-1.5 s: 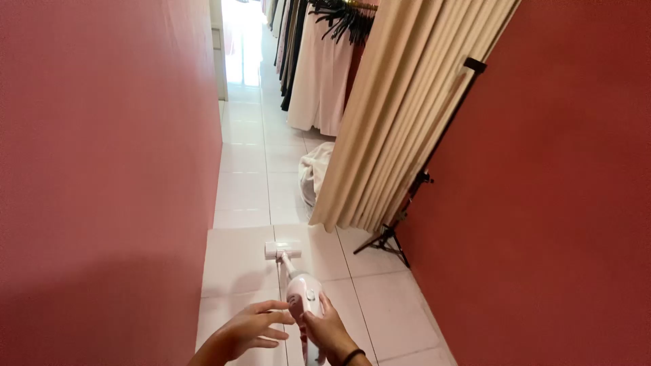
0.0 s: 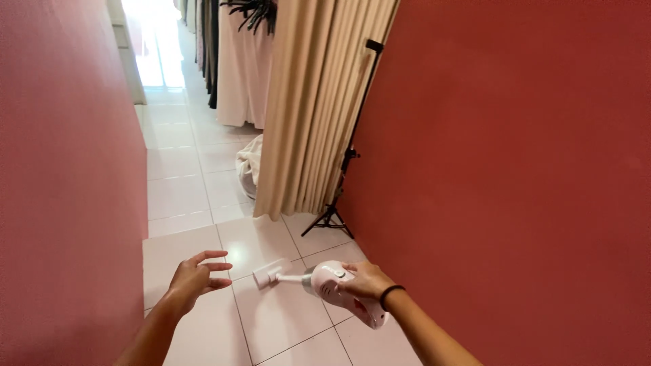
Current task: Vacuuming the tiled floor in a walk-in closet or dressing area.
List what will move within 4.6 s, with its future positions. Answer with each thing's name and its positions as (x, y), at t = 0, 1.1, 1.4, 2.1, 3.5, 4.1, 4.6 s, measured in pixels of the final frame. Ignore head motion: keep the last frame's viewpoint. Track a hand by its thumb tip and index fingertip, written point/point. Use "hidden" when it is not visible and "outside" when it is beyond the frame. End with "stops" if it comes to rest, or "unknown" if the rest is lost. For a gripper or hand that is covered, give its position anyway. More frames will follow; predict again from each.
white and pink stick vacuum cleaner: (325, 281) (315, 222) (318, 219) (316, 238) (357, 251) (350, 243) (374, 269)
left hand: (205, 279)/(225, 256) (224, 223)/(234, 212) (230, 208)/(240, 199) (241, 230)/(252, 219) (259, 257)/(269, 244) (261, 231)/(270, 223) (276, 240)/(283, 233)
right hand: (340, 290)/(341, 265) (321, 230)/(330, 223) (322, 230)/(337, 224) (331, 255)/(324, 236) (357, 258)/(368, 245) (356, 264)/(361, 245) (385, 293)/(387, 266)

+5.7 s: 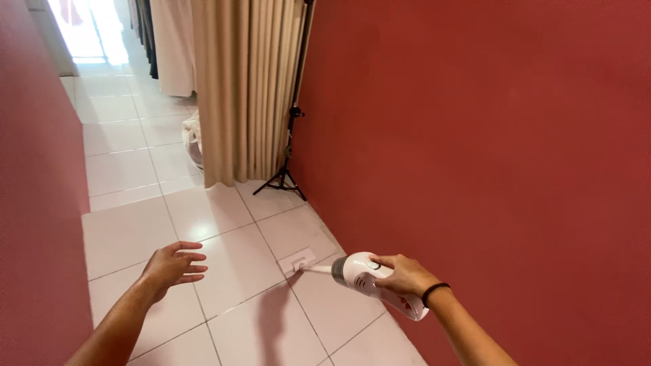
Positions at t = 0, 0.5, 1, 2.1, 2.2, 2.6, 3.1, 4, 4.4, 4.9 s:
white and pink stick vacuum cleaner: (355, 271) (318, 240) (306, 244) (379, 303) (382, 302) (370, 275) (349, 229) (356, 258) (392, 286) (426, 351)
left hand: (189, 260)/(198, 248) (188, 246)/(196, 236) (178, 254)/(191, 244) (251, 267)/(261, 255) (253, 269)/(265, 257) (256, 243)/(265, 235) (252, 214)/(260, 207) (245, 236)/(254, 227) (250, 246)/(260, 235) (252, 296)/(264, 282)
right hand: (380, 285)/(372, 258) (331, 265)/(330, 234) (325, 280)/(316, 250) (405, 334)/(401, 300) (406, 327)/(405, 297) (390, 300)/(394, 277) (360, 249)/(367, 232) (371, 280)/(372, 256) (413, 309)/(410, 280) outside/(448, 347)

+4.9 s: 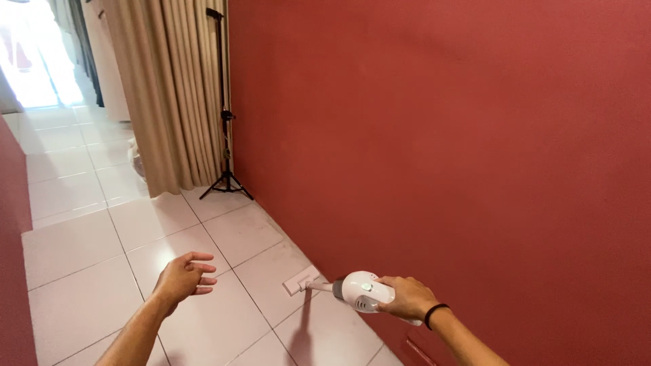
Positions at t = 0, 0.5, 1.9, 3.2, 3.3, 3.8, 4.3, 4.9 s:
white and pink stick vacuum cleaner: (357, 291) (382, 313) (299, 274) (338, 299) (332, 296) (300, 267) (265, 249) (240, 249)
left hand: (198, 272)/(210, 260) (196, 298)/(210, 285) (146, 355)/(163, 334) (153, 325)/(170, 308) (148, 331)/(164, 313) (114, 336)/(132, 318) (101, 354)/(116, 335) (94, 363)/(107, 345)
right hand: (377, 308)/(376, 285) (416, 339)/(396, 311) (319, 294)/(310, 283) (368, 290)/(365, 294) (362, 288)/(363, 294) (321, 259)/(320, 258) (285, 246)/(281, 244) (255, 257)/(250, 250)

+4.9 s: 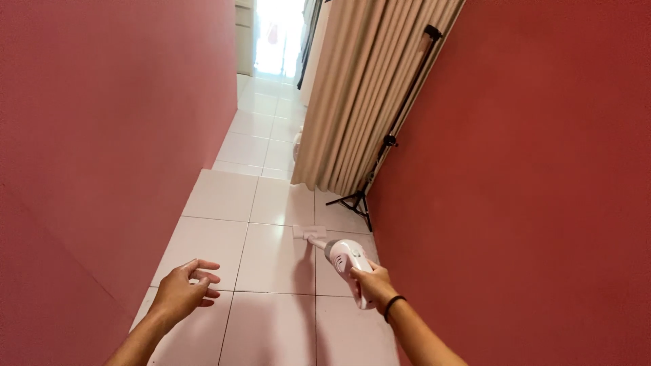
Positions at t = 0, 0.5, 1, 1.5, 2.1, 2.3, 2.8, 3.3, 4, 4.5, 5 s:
white and pink stick vacuum cleaner: (344, 255) (343, 249) (350, 257) (348, 268) (325, 236) (321, 240) (357, 301) (389, 344) (322, 297) (305, 253) (309, 251)
left hand: (202, 279)/(216, 269) (203, 276)/(213, 267) (198, 261)/(212, 252) (202, 246)/(214, 238) (188, 229)/(199, 227) (182, 228)/(193, 224) (224, 252)/(235, 250) (262, 271)/(275, 267) (200, 249)/(214, 244) (189, 228)/(200, 224) (192, 242)/(202, 238)
right hand: (352, 273)/(352, 261) (349, 260)/(348, 256) (360, 267)/(360, 264) (374, 270)/(376, 271) (324, 245)/(337, 237) (317, 247)/(324, 245) (372, 318)/(370, 319) outside/(412, 353) (332, 328)/(345, 298) (309, 280)/(322, 258) (311, 261)/(315, 263)

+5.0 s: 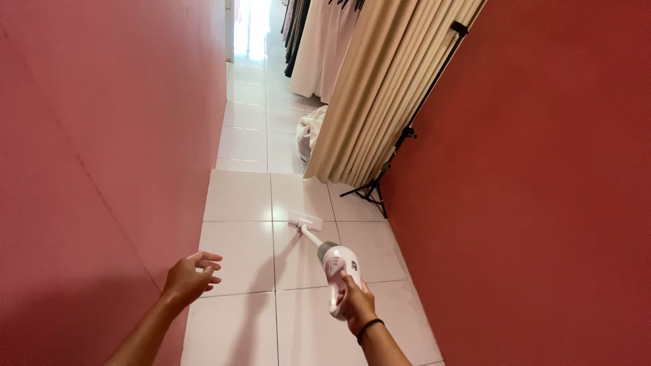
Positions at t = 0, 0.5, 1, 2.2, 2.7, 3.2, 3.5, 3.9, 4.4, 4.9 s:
white and pink stick vacuum cleaner: (338, 262) (359, 302) (370, 362) (286, 317) (323, 330) (316, 320) (342, 296) (325, 269) (315, 231) (321, 201)
left hand: (209, 268)/(219, 261) (210, 290)/(222, 280) (217, 309)/(231, 299) (153, 325)/(168, 311) outside/(193, 350) outside (200, 351)/(206, 332) (216, 311)/(220, 295) (208, 284)/(208, 271) (228, 282)/(222, 271)
right hand: (343, 273)/(344, 274) (374, 314)/(371, 321) outside/(398, 357) (300, 350)/(308, 314) (340, 352)/(337, 317) (327, 341)/(330, 304) (358, 307)/(358, 281) (350, 283)/(336, 260) (344, 236)/(325, 221) (346, 191)/(325, 186)

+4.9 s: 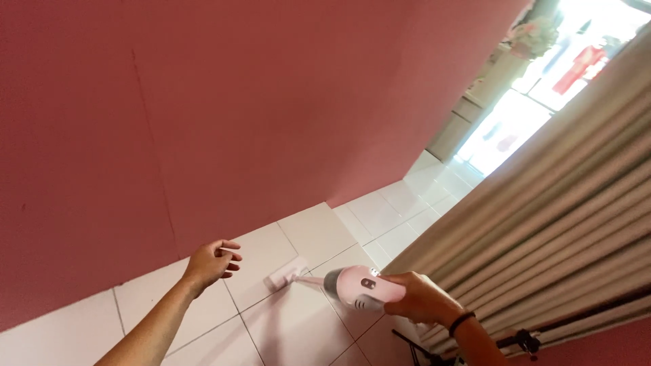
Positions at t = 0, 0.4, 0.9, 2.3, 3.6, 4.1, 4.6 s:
white and pink stick vacuum cleaner: (353, 287) (344, 271) (356, 262) outside (90, 361) outside outside
left hand: (227, 256)/(237, 248) (228, 271)/(235, 264) (176, 309)/(186, 298) outside outside/(90, 358) outside outside
right hand: (386, 309)/(375, 281) (364, 294)/(365, 269) (382, 265)/(376, 265) outside/(56, 359) (219, 352)/(209, 340) outside outside

